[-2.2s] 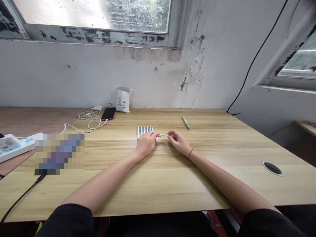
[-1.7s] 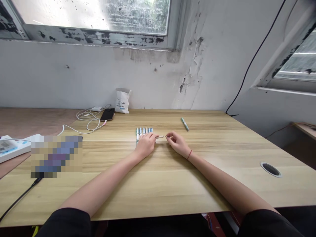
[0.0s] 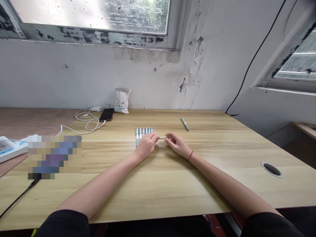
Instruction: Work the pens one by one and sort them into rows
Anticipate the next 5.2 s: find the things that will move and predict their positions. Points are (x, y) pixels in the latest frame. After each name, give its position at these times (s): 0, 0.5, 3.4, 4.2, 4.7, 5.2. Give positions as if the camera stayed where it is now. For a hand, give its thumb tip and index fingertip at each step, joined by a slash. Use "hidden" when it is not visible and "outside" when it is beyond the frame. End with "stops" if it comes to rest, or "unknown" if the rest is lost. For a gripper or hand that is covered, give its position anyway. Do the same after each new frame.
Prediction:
beige and white pen: (161, 138) (162, 138) (187, 123) (190, 125) stops
blue and white pen: (152, 130) (152, 130) (152, 130) (151, 136) (165, 136) (165, 146)
right hand: (167, 139)/(166, 139) (167, 139)/(167, 141) (193, 127)/(193, 126) (151, 146)/(152, 146) (170, 146)/(168, 145) (172, 145)/(171, 151)

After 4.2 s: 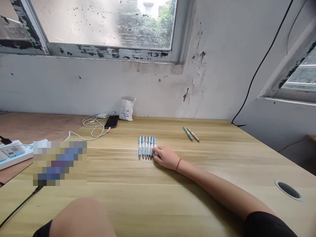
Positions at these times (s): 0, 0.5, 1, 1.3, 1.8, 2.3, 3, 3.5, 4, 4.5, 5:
blue and white pen: (155, 146) (168, 148) (168, 157) (167, 162) (170, 159) (166, 160) (163, 160) stops
right hand: (154, 155)/(155, 155) (174, 156)/(172, 155) (175, 156)/(175, 161) (178, 156)/(174, 159) (175, 154)/(170, 153) (172, 156)/(170, 156) (170, 155)/(169, 156) (170, 157)/(168, 157) (169, 158)/(167, 157) (170, 158)/(169, 156) (172, 156)/(171, 154)

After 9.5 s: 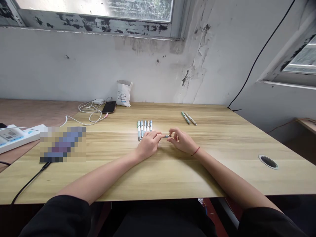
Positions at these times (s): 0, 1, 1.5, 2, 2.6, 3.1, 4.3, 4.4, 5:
blue and white pen: (163, 136) (164, 139) (162, 136) (161, 139) (199, 117) (194, 119) stops
left hand: (158, 139)/(166, 136) (156, 140)/(166, 139) (160, 139)/(163, 135) (157, 138)/(160, 138) (163, 147)/(167, 144) stops
right hand: (169, 139)/(169, 134) (169, 137)/(171, 145) (170, 137)/(169, 138) (166, 143)/(169, 148) (202, 122)/(202, 126) (200, 124)/(199, 125) stops

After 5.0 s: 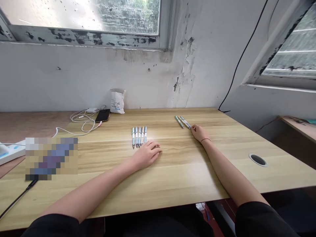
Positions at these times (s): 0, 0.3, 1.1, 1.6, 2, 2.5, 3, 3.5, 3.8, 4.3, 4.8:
left hand: (158, 153)/(162, 152) (158, 153)/(162, 152) (158, 154)/(162, 153) (158, 154)/(162, 154) (156, 149)/(159, 148) (149, 143)/(152, 140) (144, 140)/(147, 136) (141, 140)/(146, 137) (145, 139)/(147, 138) (145, 139)/(148, 133) (145, 134)/(146, 131)
right hand: (191, 128)/(191, 130) (191, 128)/(191, 130) (190, 128)/(190, 129) (187, 127)/(185, 125) (186, 127)/(186, 124) (183, 127)/(182, 124) (166, 137)/(163, 137) (147, 146)/(147, 144) (149, 145)/(148, 146) (155, 138)/(152, 137) (160, 132)/(159, 137)

